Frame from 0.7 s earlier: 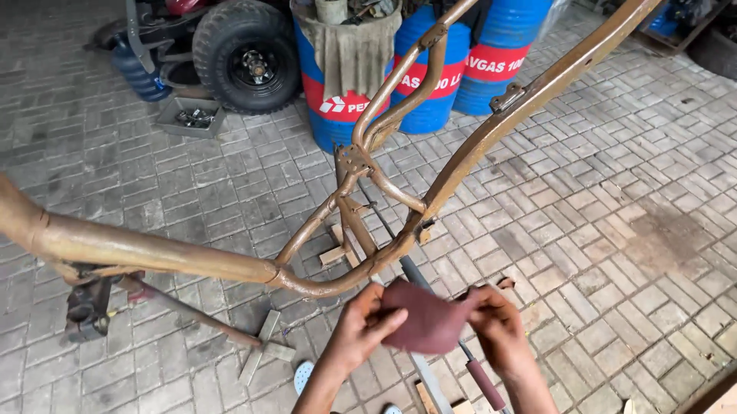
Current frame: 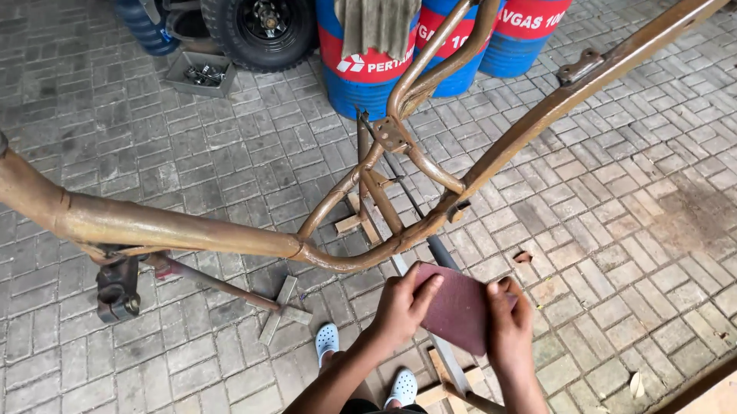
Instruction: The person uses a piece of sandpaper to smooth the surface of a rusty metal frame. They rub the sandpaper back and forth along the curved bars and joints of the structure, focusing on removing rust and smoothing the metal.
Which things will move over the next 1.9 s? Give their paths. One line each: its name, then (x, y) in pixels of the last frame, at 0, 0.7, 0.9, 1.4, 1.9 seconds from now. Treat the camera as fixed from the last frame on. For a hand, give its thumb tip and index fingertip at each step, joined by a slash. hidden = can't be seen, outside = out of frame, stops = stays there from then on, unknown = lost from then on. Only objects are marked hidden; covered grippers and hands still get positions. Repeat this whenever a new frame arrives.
dark maroon sandpaper sheet: (454, 308) (381, 265) (373, 275) (323, 314) (255, 355)
left hand: (438, 281)/(431, 294) (385, 254)/(395, 243) (359, 256)/(371, 258) (288, 327)/(336, 296) (223, 371)/(269, 338)
right hand: (492, 285)/(495, 308) (401, 256)/(396, 282) (411, 269)/(401, 284) (355, 323)/(363, 290) (281, 364)/(280, 338)

